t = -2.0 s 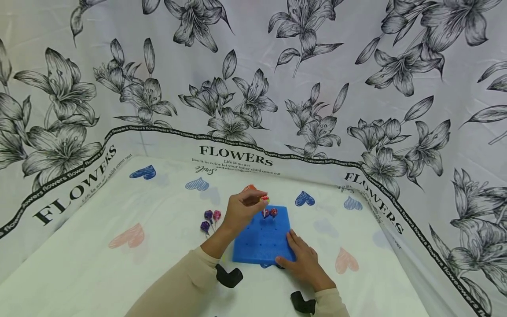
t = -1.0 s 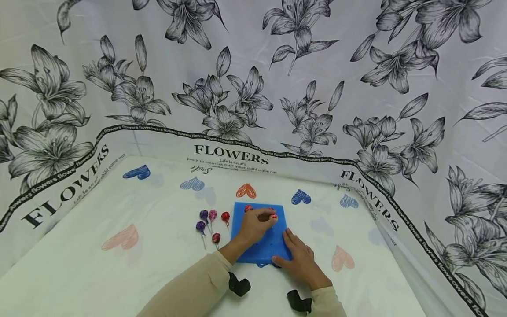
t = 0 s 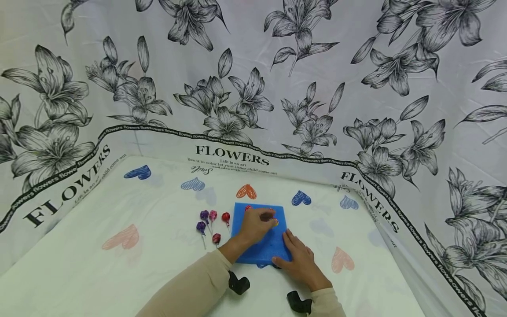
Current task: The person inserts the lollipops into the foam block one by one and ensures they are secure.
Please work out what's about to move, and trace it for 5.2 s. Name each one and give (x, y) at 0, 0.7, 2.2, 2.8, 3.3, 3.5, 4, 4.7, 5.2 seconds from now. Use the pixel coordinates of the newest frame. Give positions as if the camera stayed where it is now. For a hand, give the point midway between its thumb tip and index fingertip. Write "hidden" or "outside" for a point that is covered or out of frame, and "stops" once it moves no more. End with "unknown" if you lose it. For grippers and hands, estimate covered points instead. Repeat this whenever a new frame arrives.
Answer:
purple lollipop: (201, 226) hidden (200, 222) (199, 213) (204, 208) (210, 205) (238, 204) (257, 213) (258, 216)
left hand: (272, 217) (233, 192) (196, 221) (196, 214) (201, 210) (205, 207) (234, 205) (254, 214) (256, 217)

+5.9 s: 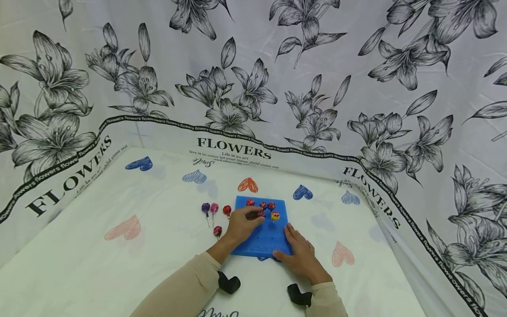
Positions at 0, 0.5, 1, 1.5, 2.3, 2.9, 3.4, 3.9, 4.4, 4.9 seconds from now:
purple lollipop: (205, 208) (205, 208) (205, 208) (205, 208) (205, 208) (204, 206) (201, 198) (205, 189) (221, 195) (240, 203)
left hand: (258, 215) (255, 208) (227, 184) (200, 191) (199, 199) (201, 204) (198, 199) (203, 190) (219, 197) (237, 204)

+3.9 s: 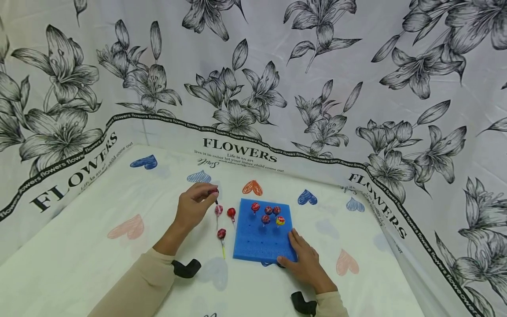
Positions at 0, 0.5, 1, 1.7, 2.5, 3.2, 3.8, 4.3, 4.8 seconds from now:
purple lollipop: (214, 191) (230, 199) (248, 207) (251, 214) stops
left hand: (211, 192) (227, 200) (245, 208) (246, 214) (247, 217) (225, 206) (218, 217) (219, 227) (221, 233)

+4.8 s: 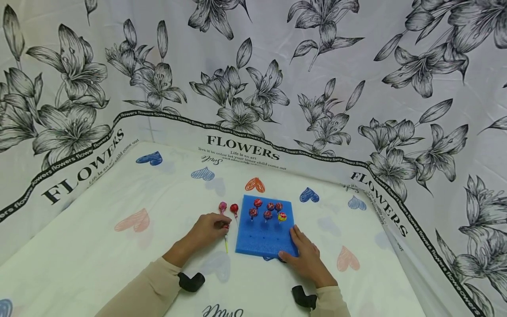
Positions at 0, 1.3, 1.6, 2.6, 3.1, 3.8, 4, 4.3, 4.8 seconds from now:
dark red lollipop with yellow stick: (224, 225) (219, 205) (222, 203) (261, 204) (277, 213) (281, 228) (281, 229) (282, 230) (281, 233)
left hand: (224, 228) (216, 207) (220, 205) (259, 204) (275, 213) (279, 228) (279, 230) (280, 231) (278, 234)

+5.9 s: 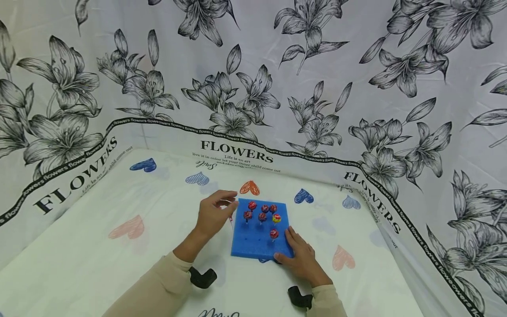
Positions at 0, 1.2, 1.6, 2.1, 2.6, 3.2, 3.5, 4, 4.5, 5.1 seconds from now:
pink lollipop: (218, 210) (218, 210) (217, 208) (217, 203) (220, 194) (240, 205) (250, 214) (258, 229) stops
left hand: (232, 199) (212, 202) (212, 207) (213, 203) (215, 193) (237, 207) (246, 215) (254, 232) stops

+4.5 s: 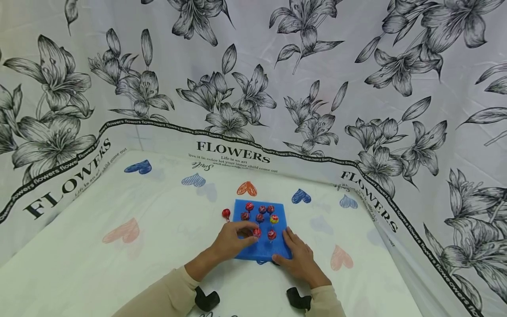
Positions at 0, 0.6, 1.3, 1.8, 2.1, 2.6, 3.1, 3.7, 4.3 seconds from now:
bright red lollipop: (226, 213) (226, 213) (226, 213) (226, 213) (226, 213) (226, 213) (226, 214) (226, 211) (219, 199)
left hand: (253, 235) (252, 235) (252, 236) (248, 229) (237, 215) (222, 199) (221, 205) (223, 212) (218, 199)

